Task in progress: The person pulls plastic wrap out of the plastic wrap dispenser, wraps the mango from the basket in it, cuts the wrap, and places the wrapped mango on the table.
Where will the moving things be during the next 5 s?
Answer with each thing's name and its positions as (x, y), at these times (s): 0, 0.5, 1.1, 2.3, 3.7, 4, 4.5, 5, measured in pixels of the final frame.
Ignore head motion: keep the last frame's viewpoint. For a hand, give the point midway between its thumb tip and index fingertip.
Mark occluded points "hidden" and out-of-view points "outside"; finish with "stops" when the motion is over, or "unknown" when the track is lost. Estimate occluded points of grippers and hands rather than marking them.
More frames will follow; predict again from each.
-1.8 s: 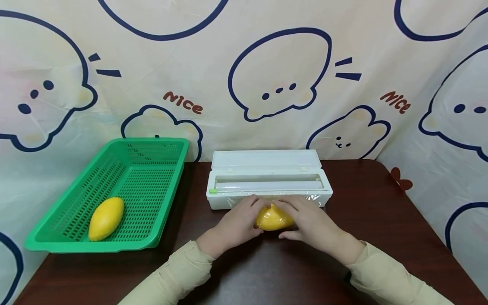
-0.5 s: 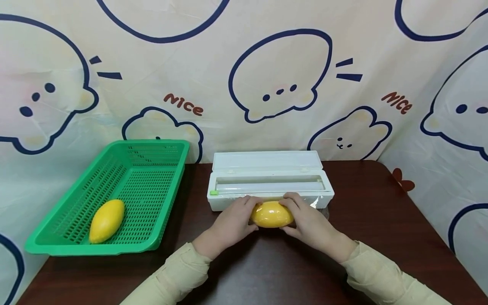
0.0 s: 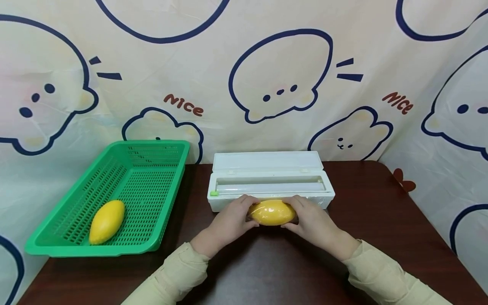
left hand: (254, 213) (254, 214) (256, 215) (256, 220) (266, 211) (264, 212) (257, 208) (256, 210)

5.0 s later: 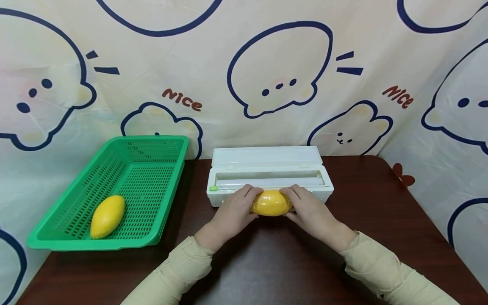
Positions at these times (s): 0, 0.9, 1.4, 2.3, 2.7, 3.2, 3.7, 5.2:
yellow mango: (271, 203) (271, 203) (271, 205) (273, 209) (272, 209) (271, 211) (272, 211) (269, 217)
clear plastic wrap sheet: (271, 200) (271, 200) (271, 201) (273, 204) (272, 205) (272, 207) (272, 207) (269, 213)
left hand: (255, 205) (255, 207) (254, 209) (255, 210) (254, 211) (254, 212) (254, 213) (249, 218)
right hand: (277, 203) (278, 205) (277, 207) (277, 209) (277, 209) (277, 211) stops

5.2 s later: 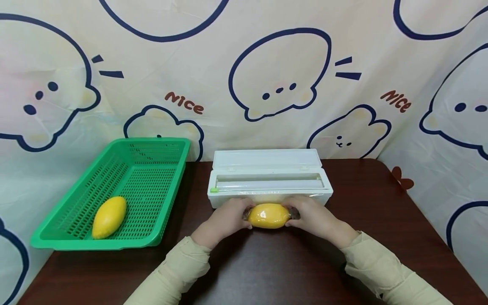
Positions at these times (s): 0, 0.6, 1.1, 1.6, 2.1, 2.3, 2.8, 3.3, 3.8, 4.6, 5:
yellow mango: (269, 215) (266, 218) (266, 218) (252, 219) stops
clear plastic wrap sheet: (269, 211) (265, 213) (262, 214) (241, 219) stops
small green slide cutter: (214, 190) (214, 190) (214, 190) (214, 190) (214, 190) (213, 191) (212, 190) (212, 189) (216, 190) (223, 189) (230, 189)
left hand: (249, 219) (227, 192) (216, 190) (213, 189) (215, 190) (217, 191) (215, 190) stops
right hand: (278, 216) (278, 215) (272, 214) (238, 192) (213, 189) (214, 191) (212, 189) (213, 191) (217, 192) (223, 192) (228, 193)

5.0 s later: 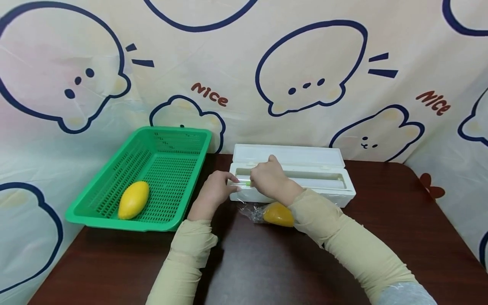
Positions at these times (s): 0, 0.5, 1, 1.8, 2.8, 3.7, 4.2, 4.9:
small green slide cutter: (249, 184) (277, 184) (292, 184) (322, 186) (325, 185) (336, 186) (340, 186) (344, 186)
right hand: (247, 187) (277, 189) (290, 189) (321, 190) (323, 188) (335, 186) (339, 188) (343, 187)

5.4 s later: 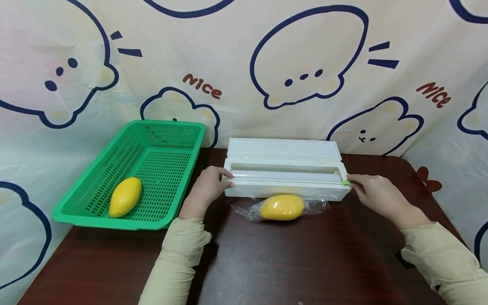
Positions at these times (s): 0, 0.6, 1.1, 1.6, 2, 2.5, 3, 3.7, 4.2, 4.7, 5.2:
left hand: (228, 182) (229, 179) (244, 190) (252, 194) (251, 202) (251, 213) (269, 208) (270, 209) (263, 207) (257, 203) (257, 197)
right hand: (345, 182) (315, 189) (315, 193) (309, 192) (310, 201) (310, 206) (290, 207) (288, 209) (289, 208) (293, 206) (290, 207)

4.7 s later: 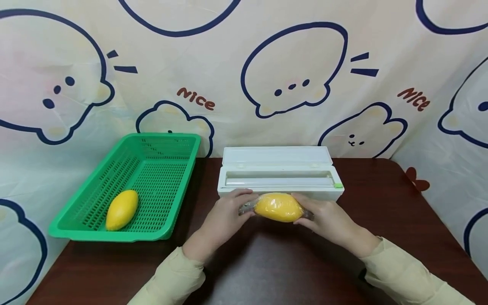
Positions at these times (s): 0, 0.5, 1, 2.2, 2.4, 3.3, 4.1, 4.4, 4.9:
yellow mango: (278, 207) (275, 207) (269, 217) (271, 207) (272, 209) (277, 219) (277, 226) (277, 223) (273, 220)
clear plastic wrap sheet: (278, 207) (275, 207) (269, 217) (271, 207) (273, 209) (277, 219) (277, 226) (277, 223) (273, 220)
left hand: (253, 208) (251, 202) (254, 202) (254, 195) (258, 197) (263, 205) (267, 210) (265, 206) (261, 204)
right hand: (288, 209) (283, 210) (279, 217) (285, 198) (284, 199) (279, 205) (277, 214) (277, 210) (279, 210)

